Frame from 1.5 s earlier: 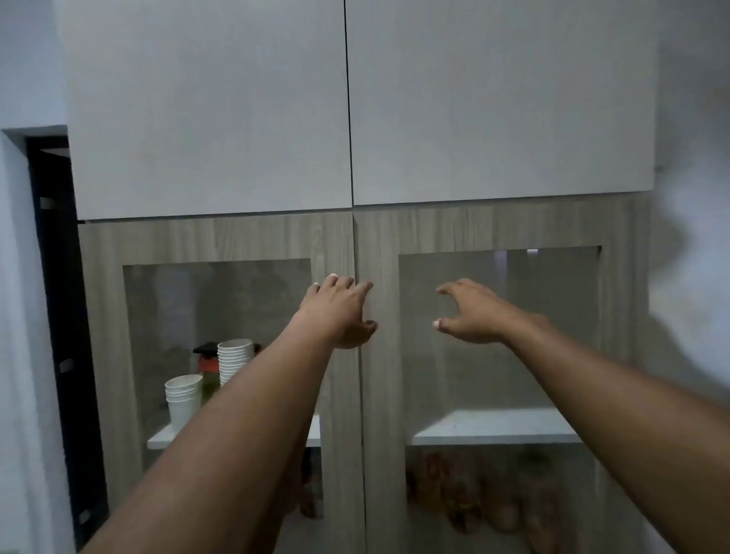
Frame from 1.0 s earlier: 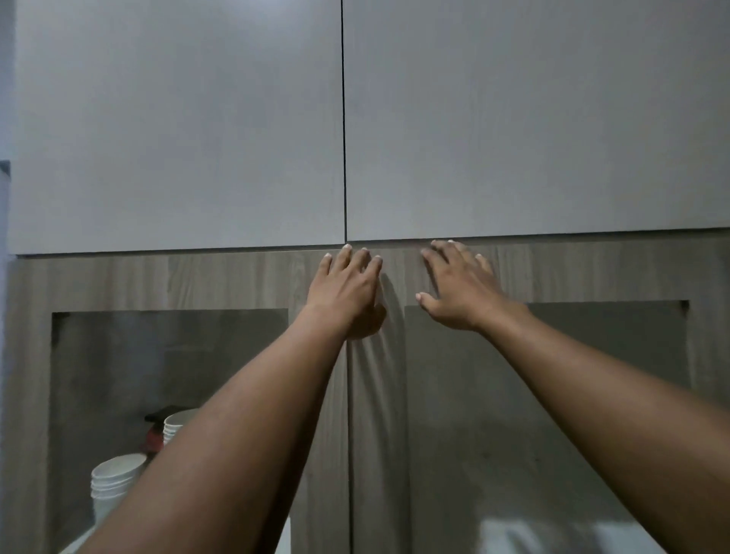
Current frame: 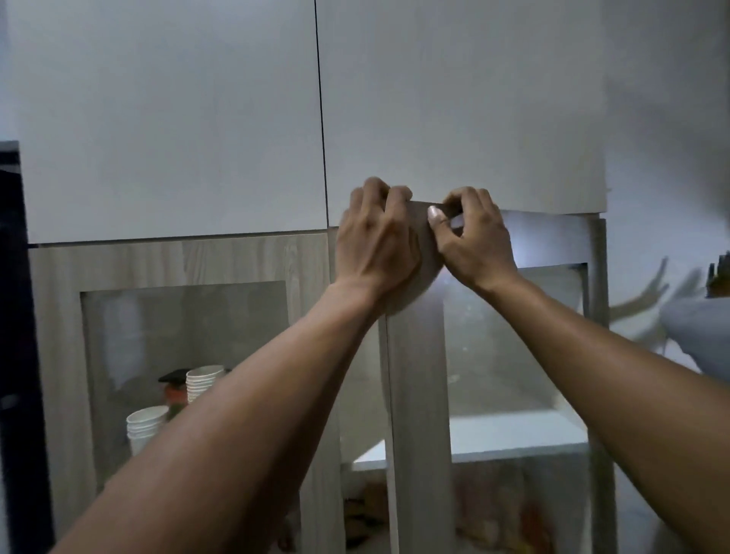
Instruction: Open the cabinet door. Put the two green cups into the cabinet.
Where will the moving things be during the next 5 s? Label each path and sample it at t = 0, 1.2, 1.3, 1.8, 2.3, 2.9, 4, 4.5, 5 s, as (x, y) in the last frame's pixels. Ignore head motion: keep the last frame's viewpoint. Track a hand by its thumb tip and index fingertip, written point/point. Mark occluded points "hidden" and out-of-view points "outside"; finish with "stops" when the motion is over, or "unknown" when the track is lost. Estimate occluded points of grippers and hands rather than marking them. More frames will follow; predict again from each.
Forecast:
wood-framed glass cabinet door: (508, 417) outside outside outside outside hidden hidden hidden hidden
left hand: (407, 218)/(399, 201) outside outside outside outside outside/(294, 488) outside outside outside
right hand: (432, 209)/(442, 207) outside outside outside outside (418, 528)/(408, 458) outside outside outside

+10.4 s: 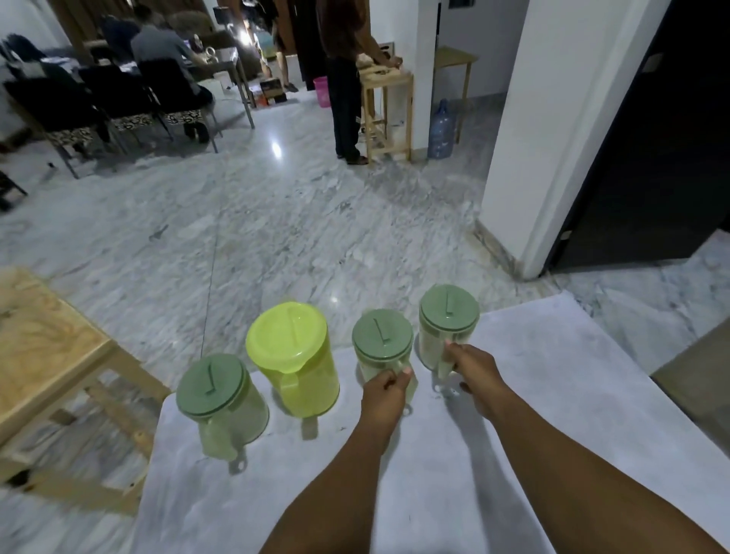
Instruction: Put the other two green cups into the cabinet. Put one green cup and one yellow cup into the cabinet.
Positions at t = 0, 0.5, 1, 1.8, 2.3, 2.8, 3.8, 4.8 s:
green lidded cup: (447, 328) (547, 386) hidden hidden hidden hidden hidden hidden
green lidded cup: (383, 348) (440, 372) hidden hidden hidden hidden hidden hidden
left hand: (410, 368)/(410, 390) (470, 369)/(480, 399) unknown
right hand: (446, 343)/(442, 354) (580, 381)/(564, 400) unknown

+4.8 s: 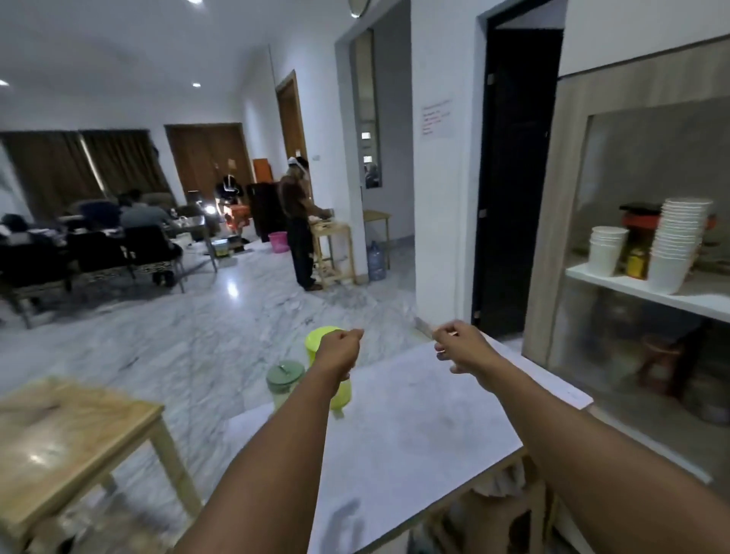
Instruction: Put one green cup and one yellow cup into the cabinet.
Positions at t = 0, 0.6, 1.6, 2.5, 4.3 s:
large yellow lidded cup: (326, 363) (326, 363) (358, 343) outside outside
green lidded cup: (286, 384) (286, 384) (306, 367) outside outside
left hand: (362, 327)/(360, 343) (278, 381)/(281, 398) (313, 356)/(320, 370) outside outside
right hand: (432, 332)/(439, 344) (333, 348)/(344, 367) (361, 328)/(356, 345) outside outside

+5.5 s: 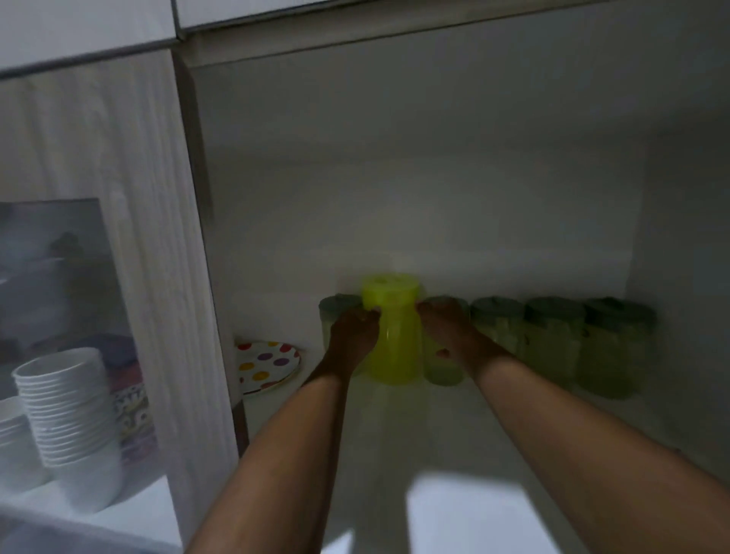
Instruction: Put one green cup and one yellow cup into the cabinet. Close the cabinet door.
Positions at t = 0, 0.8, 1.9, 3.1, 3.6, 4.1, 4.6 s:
large yellow lidded cup: (392, 328) (384, 313) (384, 313) (384, 313) hidden hidden hidden

